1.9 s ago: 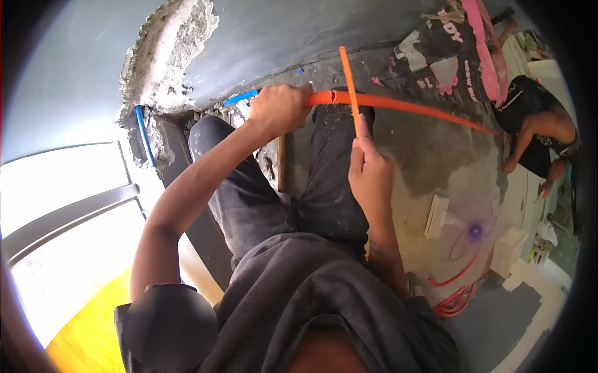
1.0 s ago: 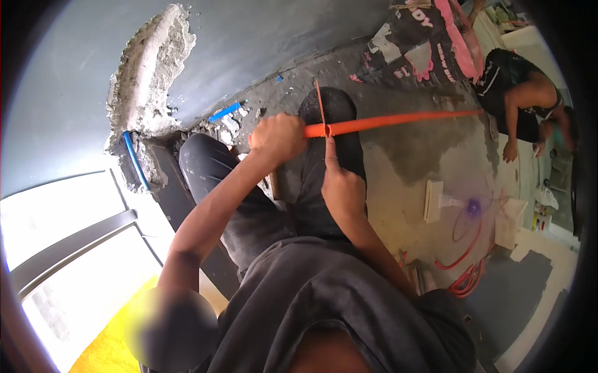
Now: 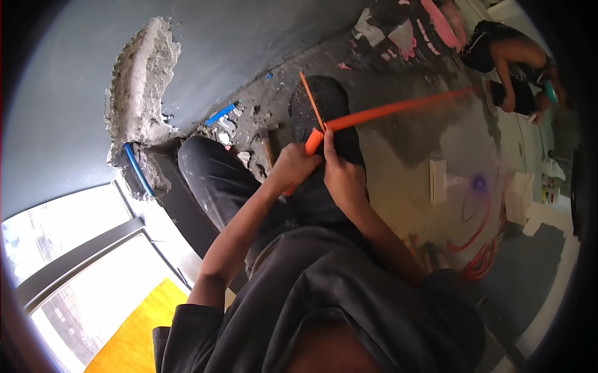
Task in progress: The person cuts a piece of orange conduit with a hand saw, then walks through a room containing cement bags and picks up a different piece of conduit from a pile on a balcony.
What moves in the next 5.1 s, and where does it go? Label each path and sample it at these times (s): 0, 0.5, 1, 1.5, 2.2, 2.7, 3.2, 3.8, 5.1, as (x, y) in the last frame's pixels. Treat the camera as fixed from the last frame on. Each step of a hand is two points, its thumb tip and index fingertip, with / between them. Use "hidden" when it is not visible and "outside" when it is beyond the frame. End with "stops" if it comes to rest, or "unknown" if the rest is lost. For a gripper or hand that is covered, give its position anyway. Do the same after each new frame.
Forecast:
long orange conduit: (397, 107) (390, 97) (390, 97) (390, 97) (390, 97) (391, 97) (379, 95) (405, 93) (403, 81)
short orange conduit piece: (303, 161) (291, 151) (267, 146) (282, 128) (319, 116) (381, 174) (462, 120) stops
orange hand saw blade: (312, 102) (359, 110) hidden hidden hidden (557, 134) stops
left hand: (316, 159)/(308, 164) (303, 137)/(302, 144) (268, 127)/(282, 136) (280, 126)/(284, 118) (330, 95)/(334, 92) (315, 118)/(306, 101) (309, 123)/(302, 113) (333, 115)/(320, 89) (306, 96)/(308, 91)
right hand: (331, 166)/(330, 134) (373, 169)/(382, 145) (483, 97)/(480, 95) (489, 96)/(487, 92) (362, 135)/(360, 107) (386, 171)/(383, 172) (438, 107)/(430, 104) (392, 81)/(373, 84) (364, 76)/(349, 82)

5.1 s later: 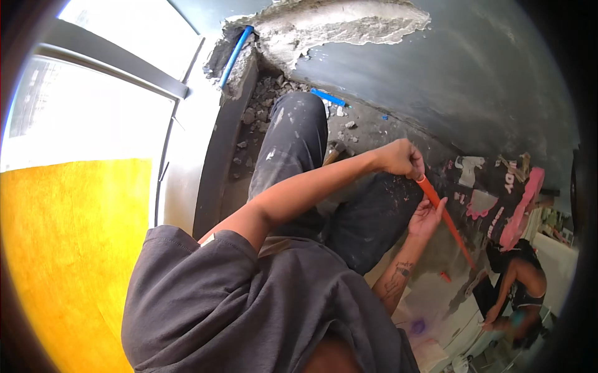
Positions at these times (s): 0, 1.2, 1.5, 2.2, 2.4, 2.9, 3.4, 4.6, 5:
long orange conduit: (447, 218) (428, 214) (430, 203) (438, 203) (432, 210) (430, 204) stops
small white plastic piece: (489, 339) (489, 339) (489, 339) (489, 339) (497, 337) (496, 336) (487, 330) (483, 327) (482, 328)
left hand: (415, 176)/(418, 174) (413, 221)/(427, 204) (420, 187)/(427, 174) (445, 197)/(449, 188) (440, 207)/(448, 198) (443, 202)/(451, 193) stops
right hand: (446, 200)/(433, 192) (484, 296)/(479, 292) (492, 334)/(488, 332) (487, 335)/(478, 339) (489, 336)/(480, 337) (487, 331)/(478, 328) (477, 320)/(470, 320) (474, 318)/(466, 319) (471, 321)/(464, 319)

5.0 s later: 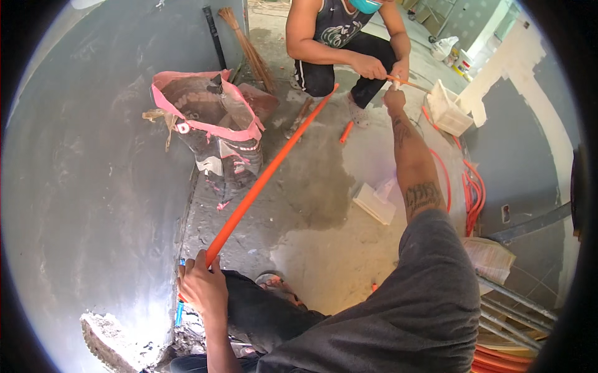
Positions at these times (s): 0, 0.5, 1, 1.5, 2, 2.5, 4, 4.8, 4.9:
left hand: (215, 262)/(204, 256) (214, 262)/(204, 256) (218, 257)/(208, 251) (215, 260)/(203, 253) (212, 260)/(202, 256) (218, 257)/(208, 254) (212, 262)/(202, 256) (217, 252)/(187, 231) (218, 249)/(190, 229)
right hand: (391, 84)/(391, 94) (382, 83)/(383, 93) (389, 78)/(393, 87) (384, 82)/(398, 88) (384, 85)/(395, 89) (398, 86)/(398, 94) (376, 88)/(375, 95) (380, 88)/(380, 93) (384, 87)/(383, 93)

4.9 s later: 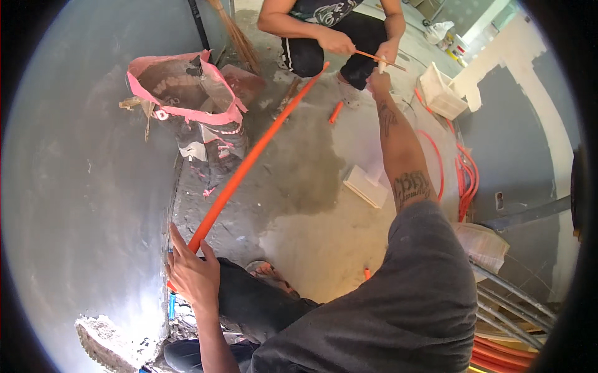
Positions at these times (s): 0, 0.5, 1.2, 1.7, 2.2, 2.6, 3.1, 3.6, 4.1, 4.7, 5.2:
long orange conduit: (252, 158) (221, 196) (244, 166) (241, 167) (242, 166) (241, 165) stops
small white plastic piece: (382, 65) (401, 57) (381, 69) (369, 67) (368, 66) (366, 69) (379, 69) (376, 68) (368, 66) (377, 70) (375, 69)
left hand: (200, 246)/(169, 227) (195, 255)/(192, 229) (196, 249)/(189, 239) (195, 253)/(189, 247) stops
right hand: (373, 68)/(373, 75) (369, 71)/(370, 70) (373, 69)/(370, 75) (360, 69)/(358, 76) (360, 68)/(359, 75) (357, 71)/(358, 77) (369, 70)/(371, 76) (368, 69)/(367, 76) (358, 68)/(359, 74) (366, 67)/(364, 74) (368, 67)/(364, 76)

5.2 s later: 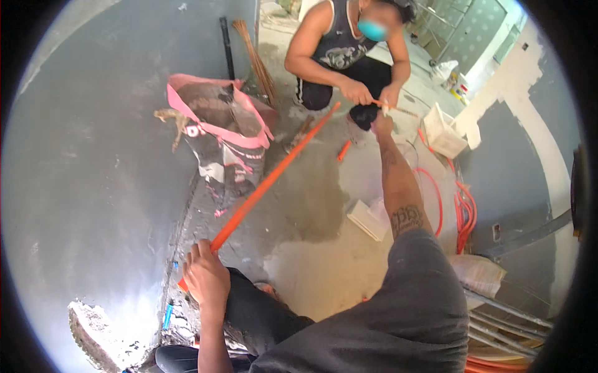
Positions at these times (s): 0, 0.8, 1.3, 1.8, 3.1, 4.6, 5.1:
long orange conduit: (269, 180) (234, 214) (247, 211) (247, 217) (241, 224) (265, 188) (262, 188)
left hand: (212, 252)/(207, 247) (215, 263)/(208, 251) (228, 236)/(219, 228) (226, 241)/(215, 235) (222, 251)/(213, 242) (213, 251)/(211, 246) (211, 254)/(207, 249)
right hand: (379, 108)/(375, 116) (329, 128)/(328, 129) (238, 241)/(237, 238) (244, 244)/(244, 241) (295, 149)/(296, 150) (378, 116)/(377, 124) (374, 116)/(373, 123)

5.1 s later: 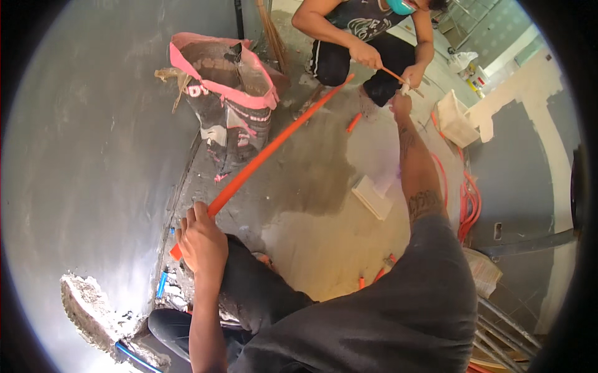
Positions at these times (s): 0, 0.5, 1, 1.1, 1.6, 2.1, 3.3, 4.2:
long orange conduit: (269, 149) (280, 145) (278, 142) (279, 143) (287, 140) (277, 141) (282, 140) (287, 137)
small white plastic piece: (405, 89) (411, 89) (404, 86) (405, 83) (414, 86) (394, 88) (391, 90) (405, 88)
right hand: (395, 89)/(393, 95) (402, 89)/(400, 94) (397, 81)/(392, 89) (404, 81)/(393, 88) (408, 81)/(400, 89) (389, 87)/(383, 94) (383, 90)/(383, 96) (395, 91)/(398, 96)

